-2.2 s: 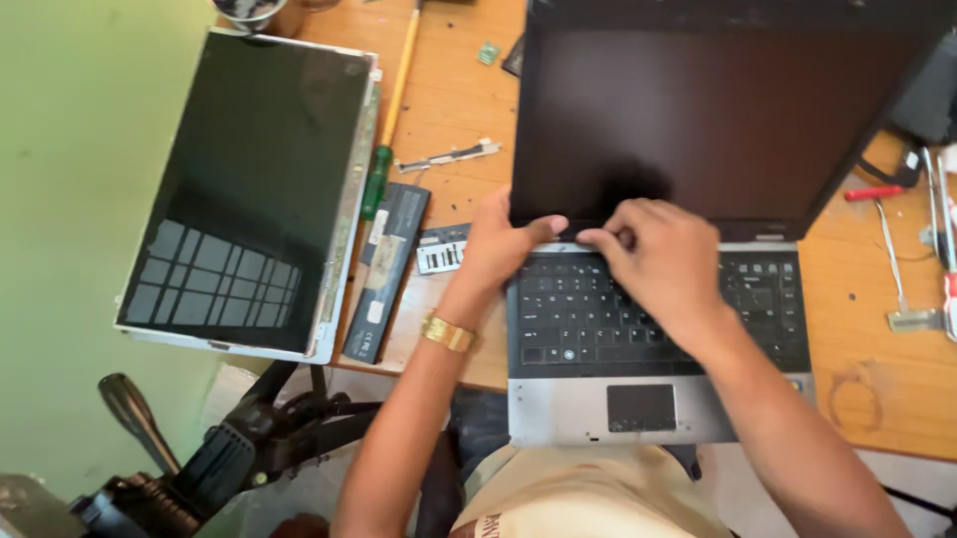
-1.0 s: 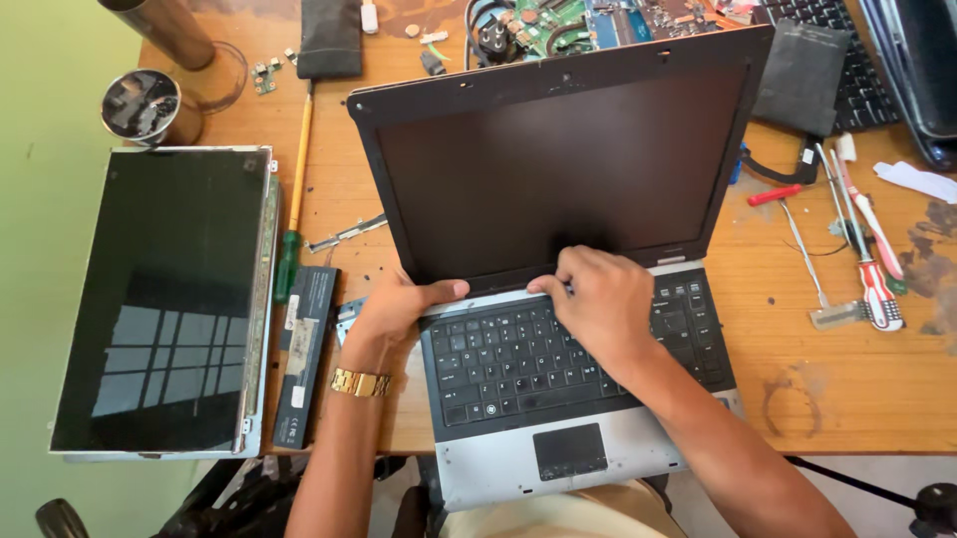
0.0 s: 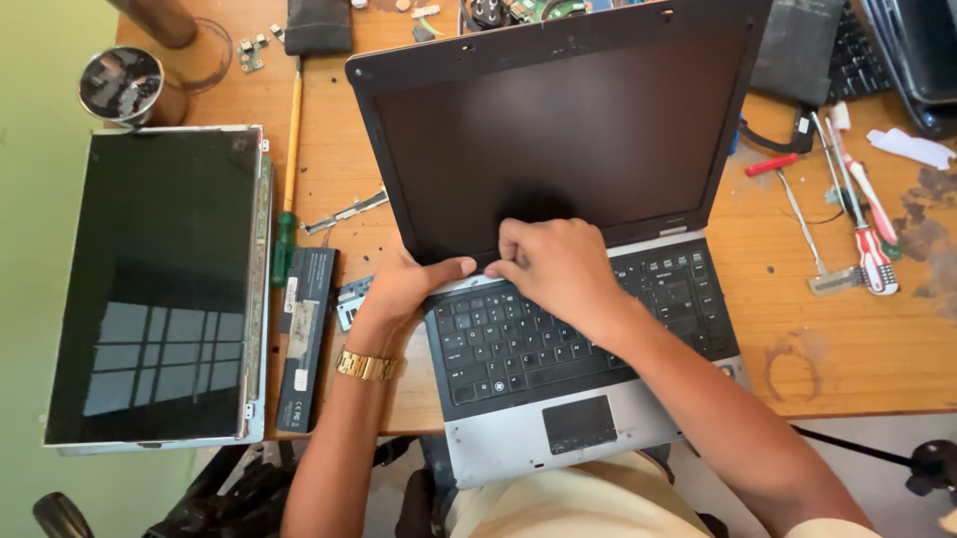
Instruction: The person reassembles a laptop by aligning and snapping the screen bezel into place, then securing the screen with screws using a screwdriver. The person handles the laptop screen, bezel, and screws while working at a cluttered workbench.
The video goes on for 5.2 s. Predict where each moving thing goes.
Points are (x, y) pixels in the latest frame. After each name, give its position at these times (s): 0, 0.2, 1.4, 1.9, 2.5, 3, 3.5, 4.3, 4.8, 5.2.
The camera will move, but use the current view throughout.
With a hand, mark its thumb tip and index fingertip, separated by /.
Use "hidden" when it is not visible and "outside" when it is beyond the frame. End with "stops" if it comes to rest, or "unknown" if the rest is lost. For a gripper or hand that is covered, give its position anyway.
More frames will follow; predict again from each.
open black and silver HP laptop: (565, 257) (569, 253) (547, 266) (536, 263) (539, 268) (529, 263) (516, 265) (500, 264) (500, 264) (507, 259)
left hand: (471, 266)/(466, 236) (470, 265)/(462, 225) (330, 73)/(335, 63) (345, 77)/(345, 65) (330, 93)/(356, 77) (357, 110)/(362, 81) (358, 111)/(356, 82) (358, 106)/(336, 67) (361, 101)/(339, 62) (366, 102)/(345, 65)
right hand: (490, 267)/(512, 259) (538, 249)/(548, 241) (373, 65)/(378, 36) (352, 55)/(377, 61) (358, 57)/(381, 59) (338, 86)/(351, 70) (334, 89)/(330, 62) (370, 88)/(342, 54) (363, 83)/(328, 37) (358, 84)/(340, 50)

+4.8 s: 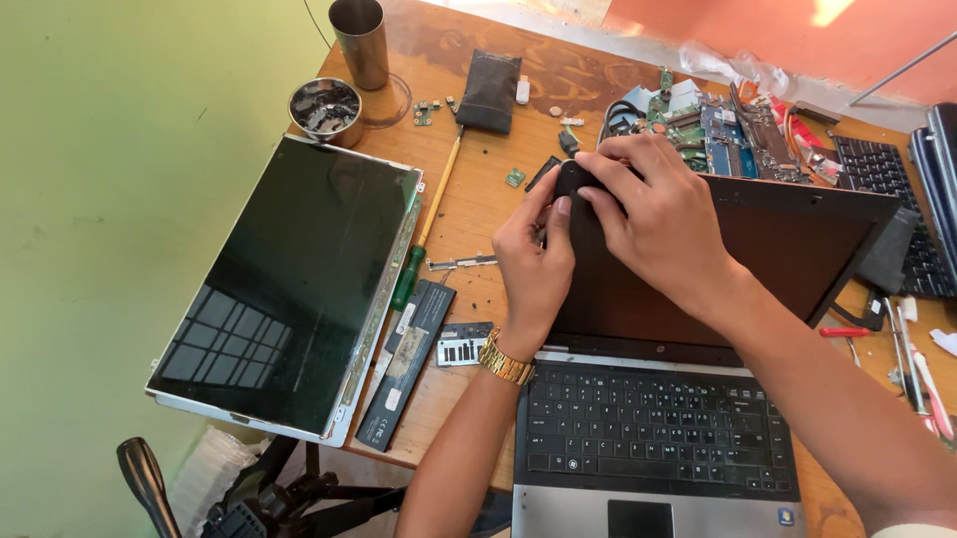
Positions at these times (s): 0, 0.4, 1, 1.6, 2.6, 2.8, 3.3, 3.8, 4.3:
open black and silver HP laptop: (658, 362) (659, 358) (658, 363) (659, 361) (674, 373) (675, 374) (685, 382) (695, 383) (695, 384)
left hand: (565, 200)/(556, 168) (564, 201)/(556, 170) (560, 199)/(555, 177) (562, 187)/(559, 186) (580, 172)/(574, 183) (581, 171)/(576, 185) (620, 188)/(608, 189) (709, 200)/(687, 202) (743, 211)/(722, 212)
right hand: (588, 191)/(585, 156) (581, 190)/(581, 165) (570, 166)/(572, 162) (571, 172)/(580, 180) (642, 205)/(636, 197) (662, 208)/(660, 193) (706, 212)/(702, 206) (747, 225)/(746, 206) (757, 211)/(756, 211)

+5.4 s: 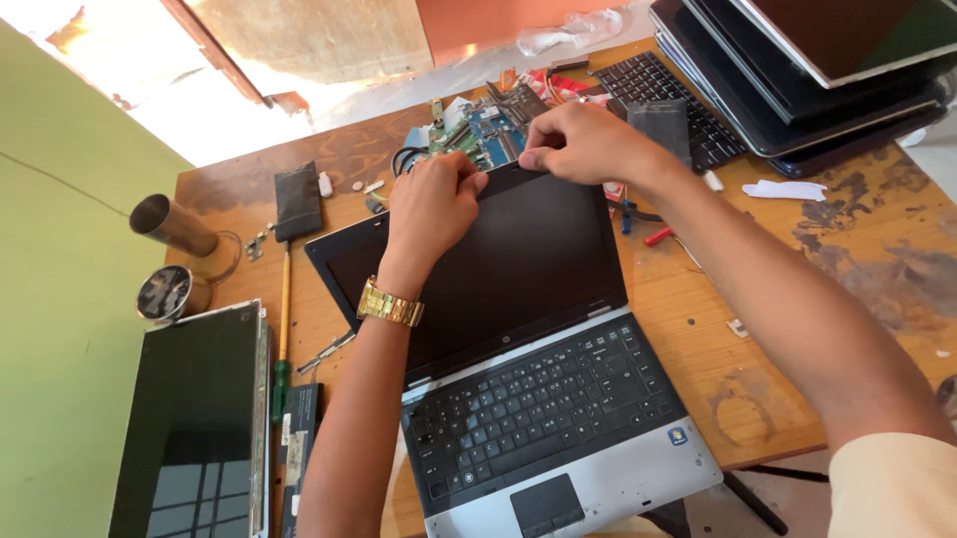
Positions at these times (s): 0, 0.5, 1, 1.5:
right hand: (522, 164)/(533, 160) (548, 151)/(547, 149) (584, 119)/(568, 145) (580, 119)/(557, 137)

